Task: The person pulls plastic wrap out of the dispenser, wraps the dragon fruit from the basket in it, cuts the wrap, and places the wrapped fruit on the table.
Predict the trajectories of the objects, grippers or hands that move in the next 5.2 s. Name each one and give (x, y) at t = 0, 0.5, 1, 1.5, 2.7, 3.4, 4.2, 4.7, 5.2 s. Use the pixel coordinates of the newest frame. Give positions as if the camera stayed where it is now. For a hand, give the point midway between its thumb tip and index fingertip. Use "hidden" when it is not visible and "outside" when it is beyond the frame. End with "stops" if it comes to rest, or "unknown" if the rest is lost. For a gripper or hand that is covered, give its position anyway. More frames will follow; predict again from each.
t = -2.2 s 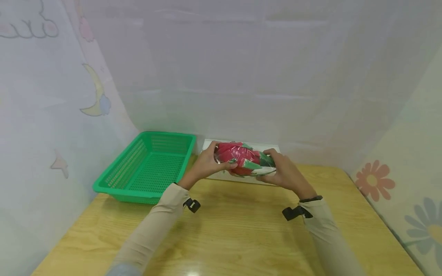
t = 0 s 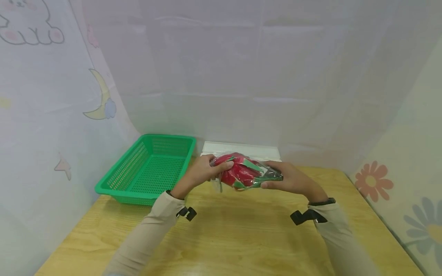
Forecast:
red and green dragon fruit: (242, 172) (238, 192) (238, 194) (238, 192) (235, 190) (234, 191) (237, 194) (236, 201) (235, 202)
clear plastic wrap sheet: (242, 168) (238, 187) (241, 187) (238, 186) (238, 186) (238, 187) (238, 189) (235, 190) (234, 193)
left hand: (231, 168) (227, 188) (227, 191) (228, 189) (227, 186) (226, 189) (222, 190) (222, 189) (210, 179)
right hand: (265, 176) (261, 192) (258, 194) (259, 192) (263, 197) (271, 202) (261, 189) (256, 193) (258, 182)

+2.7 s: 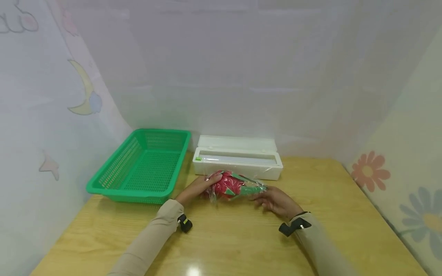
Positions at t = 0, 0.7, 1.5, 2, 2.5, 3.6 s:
red and green dragon fruit: (231, 186) (231, 186) (234, 189) (232, 196) stops
left hand: (223, 181) (223, 185) (218, 186) (219, 185) (206, 174) (203, 158)
right hand: (260, 191) (268, 196) (258, 183) (253, 188) (255, 177) (208, 157)

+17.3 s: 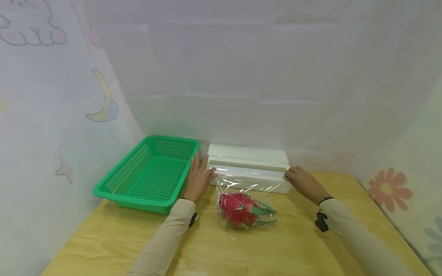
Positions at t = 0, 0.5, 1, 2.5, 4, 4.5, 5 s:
clear plastic wrap sheet: (244, 199) (244, 199) (244, 199) (244, 199) (241, 204) (242, 207) (242, 209)
left hand: (220, 173) (220, 172) (221, 171) (232, 201) (233, 210) (237, 215) (238, 214)
right hand: (290, 180) (295, 180) (297, 179) (265, 216) (264, 212) (266, 214) (265, 217)

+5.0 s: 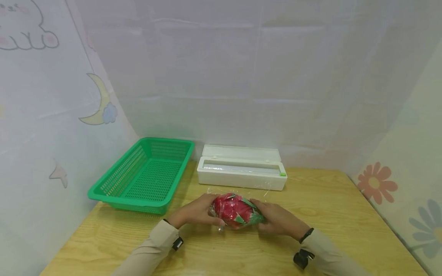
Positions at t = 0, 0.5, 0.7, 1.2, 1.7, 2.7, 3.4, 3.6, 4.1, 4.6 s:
red and green dragon fruit: (235, 211) (237, 203) (238, 200) stops
clear plastic wrap sheet: (237, 207) (238, 200) (238, 198) (240, 197) (239, 197) (241, 198) (242, 198) (242, 197) (239, 197) (237, 196)
left hand: (234, 212) (228, 199) (229, 195) (228, 191) (220, 188) (224, 191) (225, 190) (226, 189) stops
right hand: (260, 213) (260, 210) (260, 206) (258, 199) (263, 200) (273, 207) (271, 196) (266, 192) (255, 191) (249, 199)

